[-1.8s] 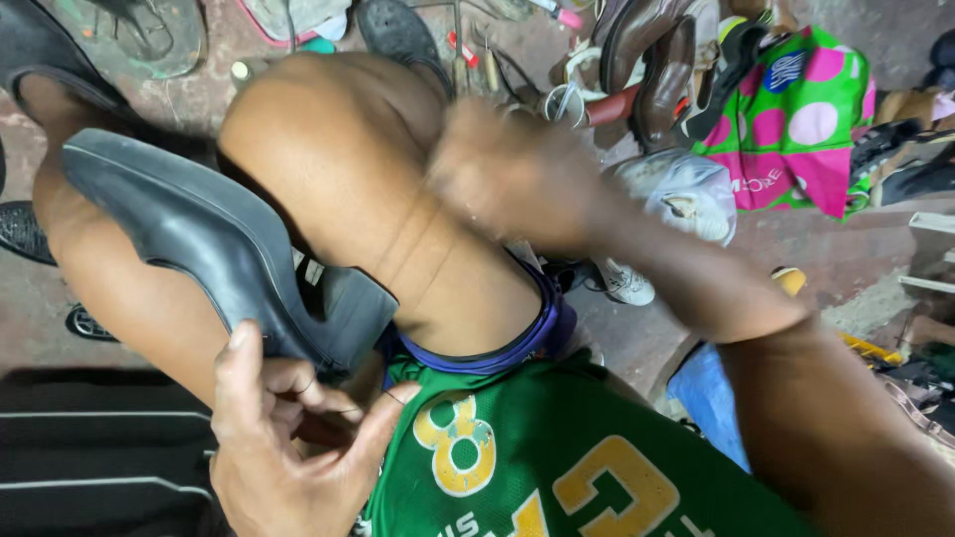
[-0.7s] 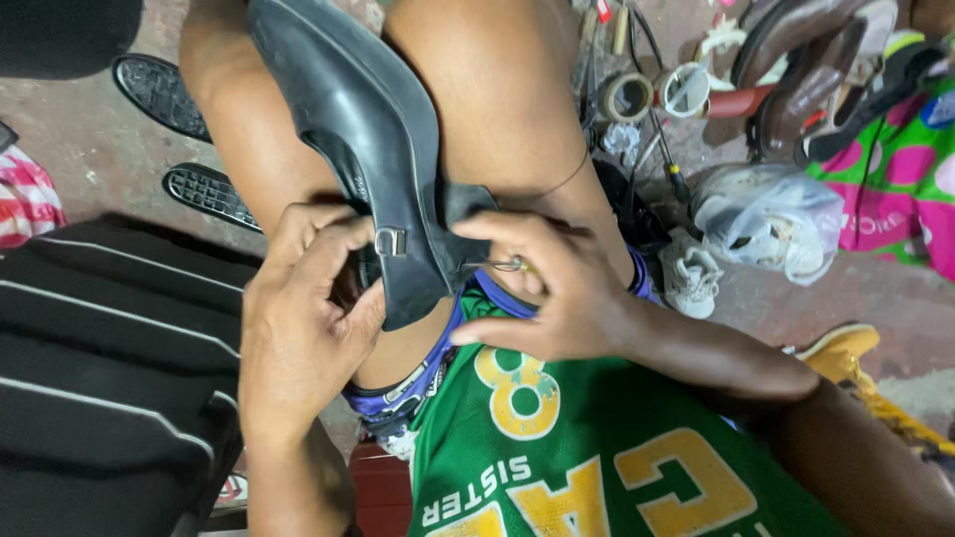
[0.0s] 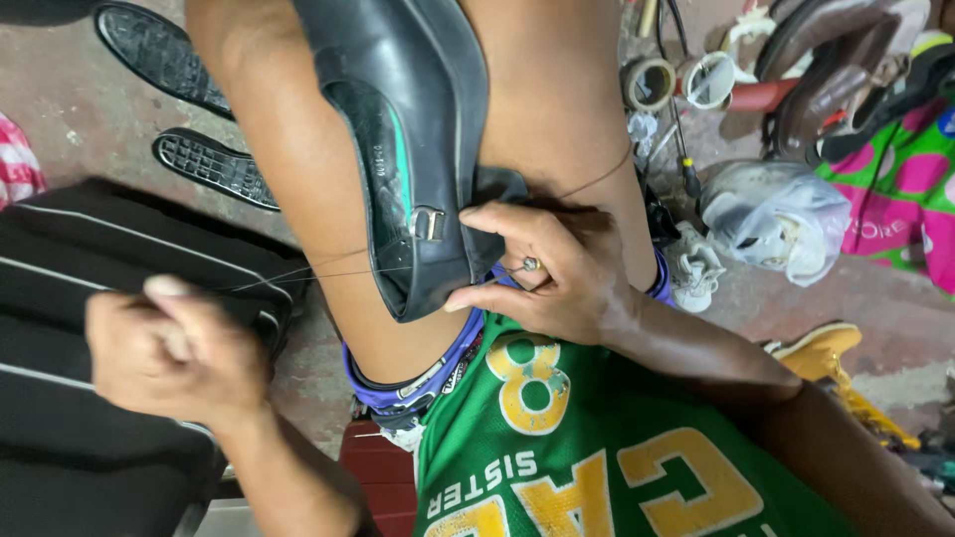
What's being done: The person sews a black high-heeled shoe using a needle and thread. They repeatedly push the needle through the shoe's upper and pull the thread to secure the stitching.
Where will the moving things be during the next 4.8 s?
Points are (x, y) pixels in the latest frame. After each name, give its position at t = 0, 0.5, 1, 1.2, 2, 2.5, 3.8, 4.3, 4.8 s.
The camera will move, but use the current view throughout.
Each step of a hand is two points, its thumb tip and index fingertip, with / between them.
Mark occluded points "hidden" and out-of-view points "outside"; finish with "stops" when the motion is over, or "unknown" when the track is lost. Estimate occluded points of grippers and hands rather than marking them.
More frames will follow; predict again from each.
black high-heeled shoe: (421, 142) (408, 153) (403, 159) (408, 152) (400, 147) (401, 126) (415, 151) (427, 150) (414, 156)
sewing awl needle: (527, 264) (527, 254) (591, 262) (577, 232) (545, 217) (498, 223) (502, 267) (482, 260) (464, 250)
black thread: (321, 272) (492, 255) (600, 179) (532, 238) (595, 160) (596, 182) (561, 143) (567, 152) (552, 147)
left hand: (172, 267)/(184, 337) (421, 283)/(410, 257) (424, 272)/(421, 264) (423, 254)/(393, 291) (430, 271)/(454, 225) (441, 269)/(441, 263) (440, 278)/(432, 196) (402, 266)/(412, 201) (397, 264)/(405, 195)
right hand: (451, 308)/(472, 212) (463, 302)/(474, 206) (563, 307)/(536, 188) (538, 264)/(553, 177) (522, 240)/(536, 258) (442, 226)/(475, 244) (547, 281)/(504, 250) (536, 286)/(490, 251) (498, 270)/(490, 252)

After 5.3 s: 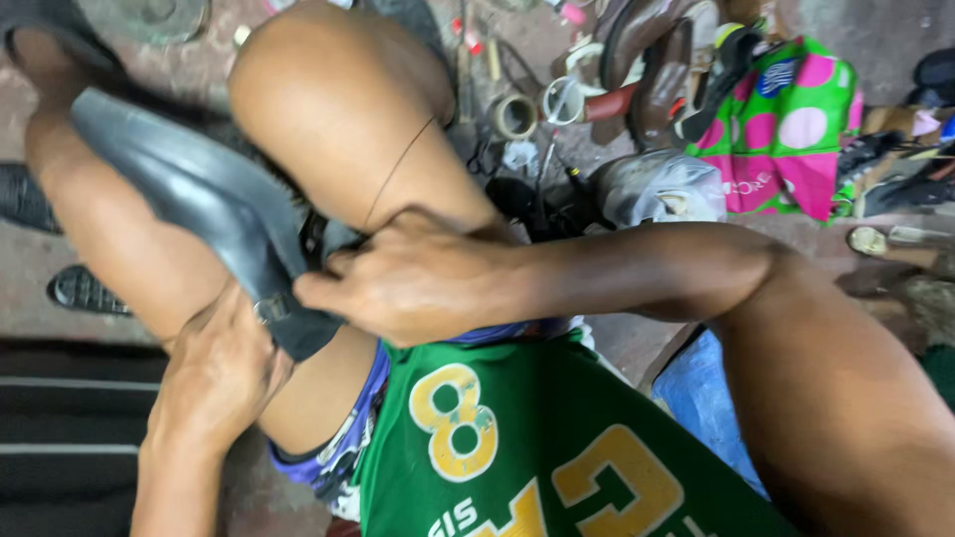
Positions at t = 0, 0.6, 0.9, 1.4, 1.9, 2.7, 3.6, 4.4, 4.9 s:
black high-heeled shoe: (221, 216) (231, 229) (255, 211) (211, 210) (180, 258) (235, 229) (245, 235) (194, 231) (194, 199)
sewing awl needle: (357, 302) (377, 292) (388, 286) hidden hidden hidden (446, 226) (360, 290) (313, 340)
black thread: (395, 172) (189, 371) (223, 370) (392, 175) (374, 187) (382, 182) (368, 245) (323, 317) (279, 350)
left hand: (285, 342)/(269, 270) (92, 407)/(87, 407) (148, 421)/(90, 399) (192, 370)/(177, 366) (230, 323)/(227, 303) (289, 346)/(286, 338) (254, 349)/(236, 322) (265, 391)/(236, 360) (374, 331)/(220, 257)
right hand: (363, 312)/(325, 286) (343, 321)/(351, 300) (365, 307)/(390, 289) (339, 306)/(346, 289) (327, 344)/(315, 324) (363, 317)/(340, 295) (423, 243)/(480, 204) (357, 290)/(344, 253) (339, 335)/(330, 312)

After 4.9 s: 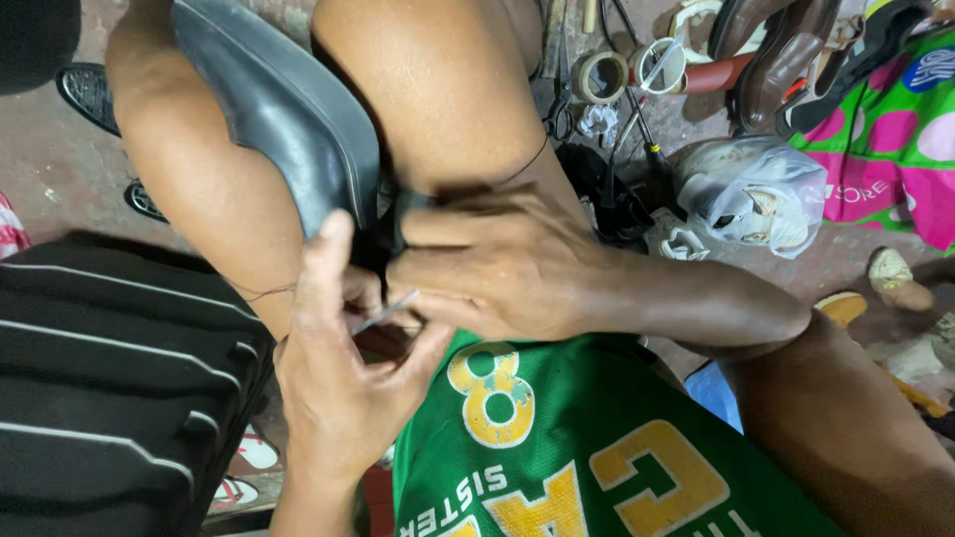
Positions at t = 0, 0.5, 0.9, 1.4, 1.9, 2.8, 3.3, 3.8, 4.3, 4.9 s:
black high-heeled shoe: (310, 149) (314, 172) (322, 175) (351, 179) (346, 191) (358, 183) (350, 176) (342, 177) (357, 181) (356, 183)
sewing awl needle: (395, 307) (421, 299) (442, 293) (448, 281) (439, 279) (521, 260) (433, 254) (456, 207) (428, 265) (422, 264)
black thread: (366, 313) (434, 313) (504, 199) (436, 266) (299, 296) (467, 270) (493, 191) (432, 206) (464, 162) (464, 162)
left hand: (455, 308)/(331, 214) (462, 323)/(314, 228) (359, 321)/(306, 291) (359, 307)/(339, 312) (187, 314)/(167, 339) (346, 296)/(326, 314) (378, 296)/(373, 288) (374, 317)/(363, 268) (424, 314)/(363, 242) (423, 313)/(353, 242)
right hand: (420, 306)/(416, 282) outside (464, 271)/(427, 236) (396, 335)/(390, 240) (392, 319)/(378, 242) (491, 279)/(514, 270) (398, 272)/(425, 284) (482, 201)/(448, 233) (473, 265)/(441, 251) (477, 298)/(439, 259)

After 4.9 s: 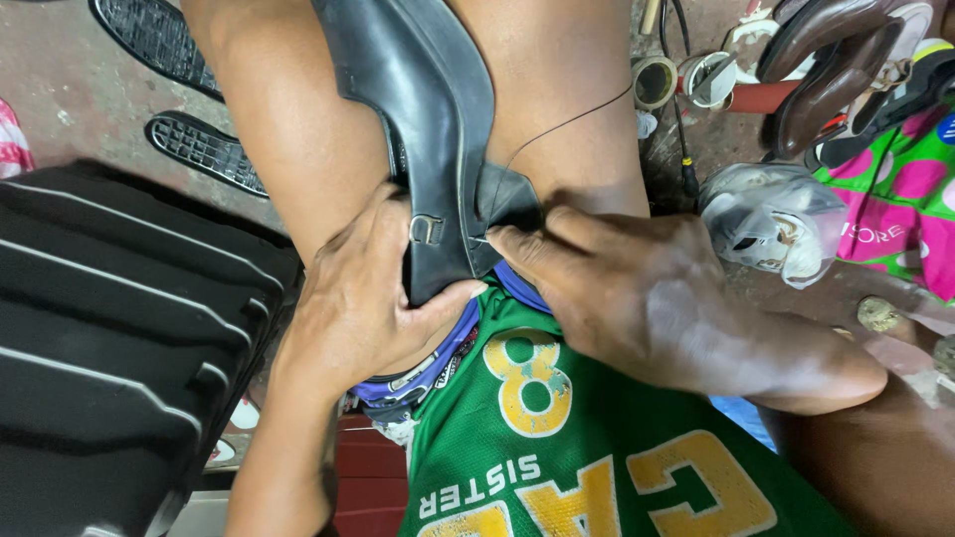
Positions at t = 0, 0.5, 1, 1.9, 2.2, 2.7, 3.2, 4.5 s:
black high-heeled shoe: (433, 142) (437, 150) (443, 155) (464, 158) (454, 169) (453, 155) (448, 154) (416, 161)
sewing awl needle: (489, 239) (476, 243) (497, 242) (535, 241) (544, 241) (545, 226) (509, 243) (620, 208)
black thread: (549, 131) (549, 131) (549, 131) (387, 247) (334, 301) (371, 260) (623, 150) (533, 213)
left hand: (476, 290)/(417, 205) (470, 288)/(416, 215) (468, 296)/(421, 213) (336, 274)/(342, 287) (279, 335)/(237, 308) (294, 294)/(316, 317) (420, 263)/(434, 232) (403, 286)/(372, 278)
right hand: (540, 283)/(508, 236) (521, 276)/(492, 241) (494, 262)/(497, 255) (506, 253)/(529, 229) (505, 251)/(539, 243) (514, 244)/(539, 230) (522, 258)/(528, 233) (572, 216)/(635, 201)

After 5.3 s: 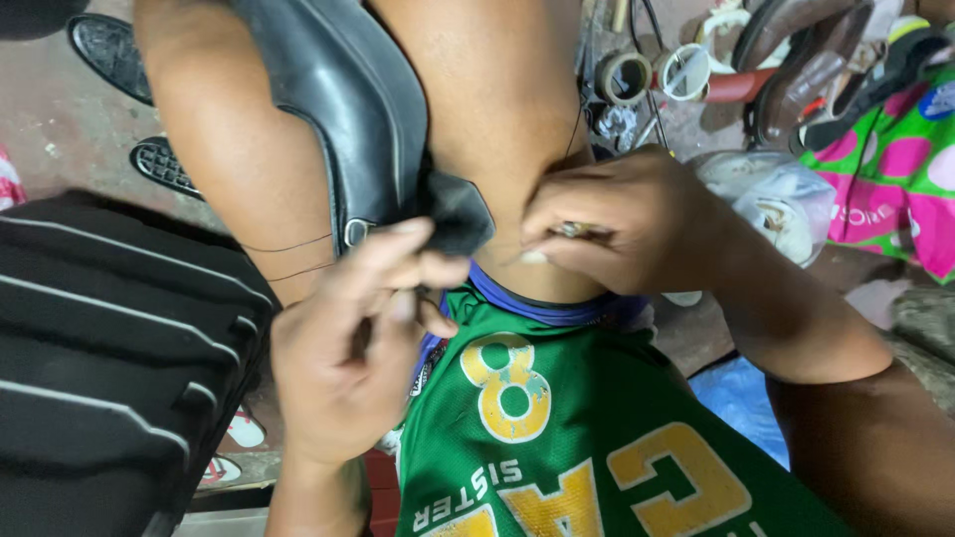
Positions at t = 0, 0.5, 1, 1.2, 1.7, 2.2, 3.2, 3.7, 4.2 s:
black high-heeled shoe: (366, 134) (373, 140) (368, 136) (370, 134) (383, 154) (387, 163) (378, 169) (387, 169) (350, 150)
sewing awl needle: (560, 231) (517, 250) (475, 270) (458, 277) (462, 250) (468, 248) (484, 234) (475, 236) (503, 183)
black thread: (470, 268) (496, 194) (518, 179) (456, 304) (466, 239) (346, 267) (483, 231) (528, 176) (488, 223)
left hand: (412, 291)/(410, 224) (490, 295)/(353, 194) (494, 291)/(337, 175) (446, 308)/(387, 241) (343, 291)/(292, 341) (347, 290)/(325, 246) (388, 274)/(361, 276) (404, 270)/(352, 307) (388, 282)/(340, 248)
right hand: (528, 249)/(532, 231) (613, 132)/(602, 105) (634, 208)/(604, 171) (494, 260)/(462, 224) (408, 298)/(408, 202) (436, 310)/(429, 186) (503, 221)/(510, 242) (427, 231)/(459, 251) (534, 190)/(509, 164)

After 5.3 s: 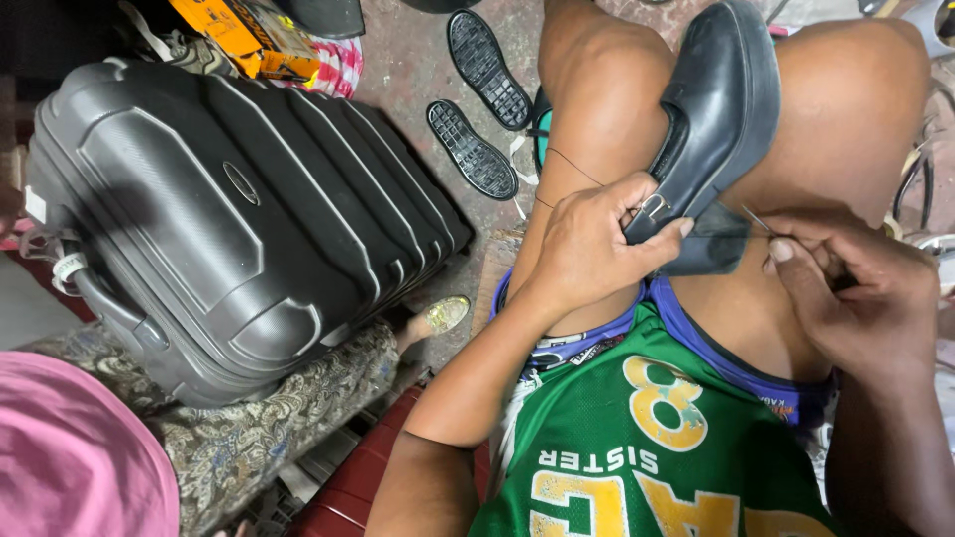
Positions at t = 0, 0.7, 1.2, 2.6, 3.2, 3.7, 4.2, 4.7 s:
black high-heeled shoe: (713, 146) (713, 147) (718, 146) (780, 110) (767, 103) (762, 97) stops
sewing awl needle: (764, 225) (768, 221) (779, 216) (829, 184) (827, 171) (818, 167) stops
black thread: (731, 234) (727, 232) (732, 233) (541, 172) (542, 167) stops
left hand: (682, 230)/(647, 220) (674, 225)/(654, 216) (676, 226)/(658, 218) (716, 210)/(699, 197) (712, 191)/(689, 192) (709, 187)/(685, 188) (707, 182)/(677, 190) (707, 180)/(678, 192)
right hand: (780, 249)/(774, 224) (779, 239)/(781, 224) (791, 241)/(789, 228) (804, 233)/(815, 198) (795, 219)/(807, 176) (789, 217)/(797, 184) stops

